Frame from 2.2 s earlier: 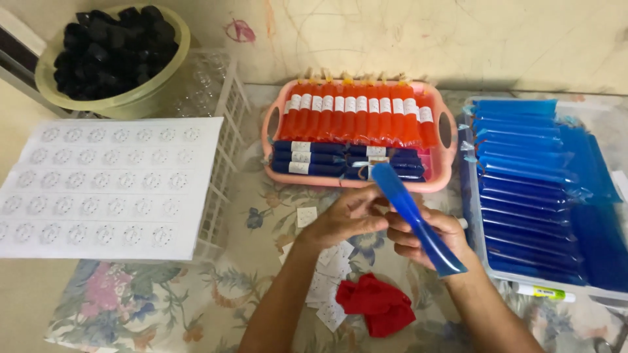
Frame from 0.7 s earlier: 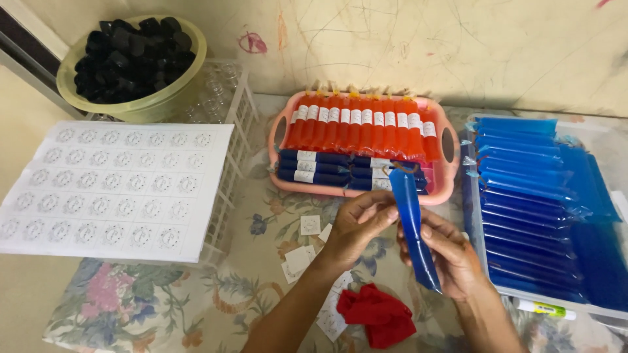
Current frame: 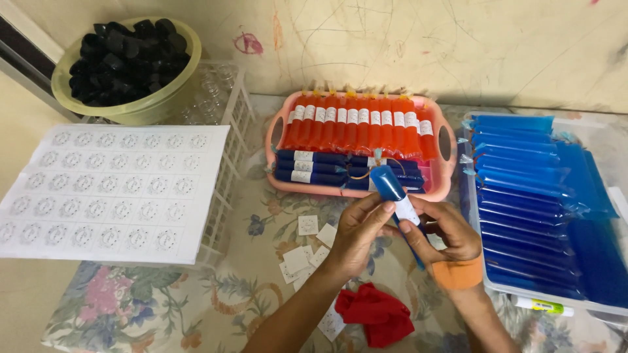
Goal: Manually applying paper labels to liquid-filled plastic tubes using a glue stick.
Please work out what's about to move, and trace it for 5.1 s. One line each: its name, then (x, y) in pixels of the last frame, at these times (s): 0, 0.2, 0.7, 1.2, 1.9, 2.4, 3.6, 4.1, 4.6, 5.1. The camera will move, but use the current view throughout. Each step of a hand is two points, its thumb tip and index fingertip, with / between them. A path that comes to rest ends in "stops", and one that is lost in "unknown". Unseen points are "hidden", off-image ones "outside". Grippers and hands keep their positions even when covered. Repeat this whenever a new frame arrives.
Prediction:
dark blue liquid-filled tube: (403, 211) (399, 207) (387, 206) (391, 211) (394, 210) (385, 207) (377, 163) (379, 163) stops
left hand: (391, 206)/(404, 193) (381, 201)/(397, 185) (369, 194)/(386, 178) (371, 201)/(389, 184) (379, 204)/(389, 188) (374, 197)/(379, 187) (305, 174)/(304, 144) (305, 174)/(306, 145) (297, 172)/(297, 144) (295, 171)/(297, 144)
right hand: (403, 225)/(412, 199) (399, 222)/(408, 201) (389, 220)/(403, 207) (382, 228)/(403, 203) (393, 224)/(400, 205) (385, 219)/(391, 208) (384, 164)/(379, 156) (385, 165)/(385, 156) (369, 161)/(370, 159) (378, 149)/(369, 147)

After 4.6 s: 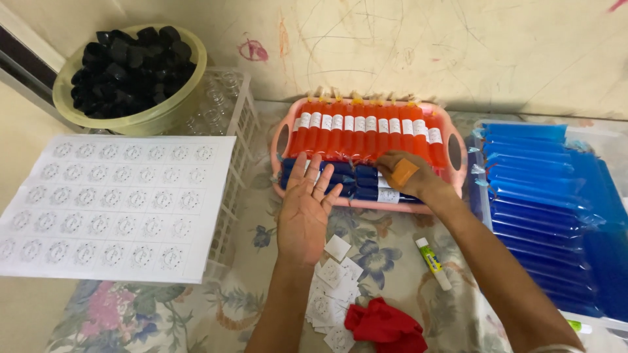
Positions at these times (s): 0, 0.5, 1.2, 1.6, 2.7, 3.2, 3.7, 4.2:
left hand: (304, 185)/(304, 155) (302, 184)/(304, 155) (190, 222)/(173, 177) outside (271, 273)/(276, 259) stops
right hand: (375, 169)/(376, 166) (385, 158)/(376, 155) (448, 170)/(427, 151) (402, 288)/(391, 281) (400, 283)/(397, 278) stops

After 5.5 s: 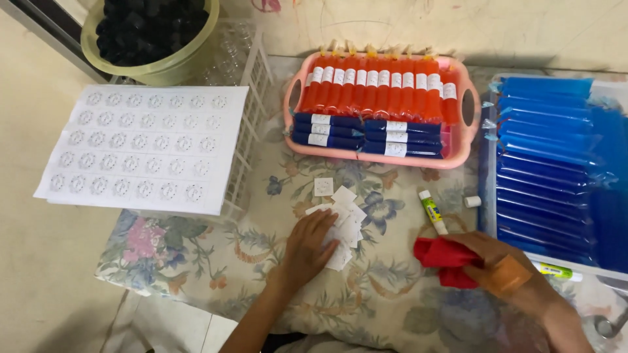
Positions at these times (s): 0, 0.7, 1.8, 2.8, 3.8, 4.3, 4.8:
pile of small white paper labels: (339, 225) (331, 225) (325, 214) (327, 207) (317, 196) stops
left hand: (337, 240)/(334, 214) (332, 257)/(314, 212) (320, 235)/(309, 199) (332, 237)/(318, 194) (308, 208)/(296, 184) stops
right hand: (460, 265)/(443, 236) (350, 242)/(344, 205) (344, 210)/(335, 190) (344, 229)/(340, 194) outside (570, 203)/(573, 197) (561, 198)/(568, 190)

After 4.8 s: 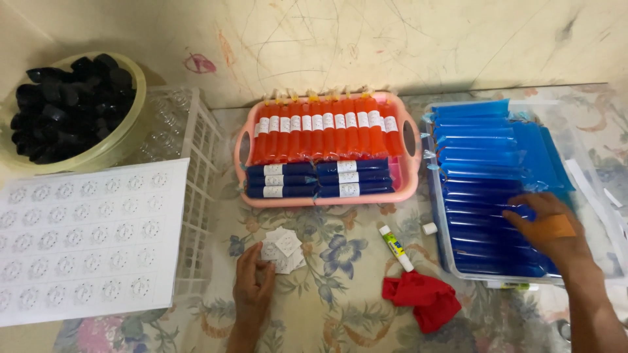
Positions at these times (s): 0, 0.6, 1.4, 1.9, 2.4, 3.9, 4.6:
light blue liquid-filled tube: (481, 172) (481, 172) (477, 169) (478, 178) (436, 203) (361, 294) (338, 254)
red cloth: (423, 298) (423, 298) (423, 298) (423, 298) (423, 298) (347, 245) (323, 281)
left hand: (270, 266)/(260, 245) (270, 265)/(262, 246) (269, 265)/(261, 246) (269, 265)/(262, 246) (269, 266)/(258, 246) (355, 258)/(368, 256) (332, 241)/(348, 244)
right hand: (506, 212)/(512, 203) (489, 189)/(488, 176) (482, 182)/(478, 160) (490, 187)/(486, 170) (442, 204)/(429, 192) (357, 254)/(350, 237) (344, 289)/(332, 275)

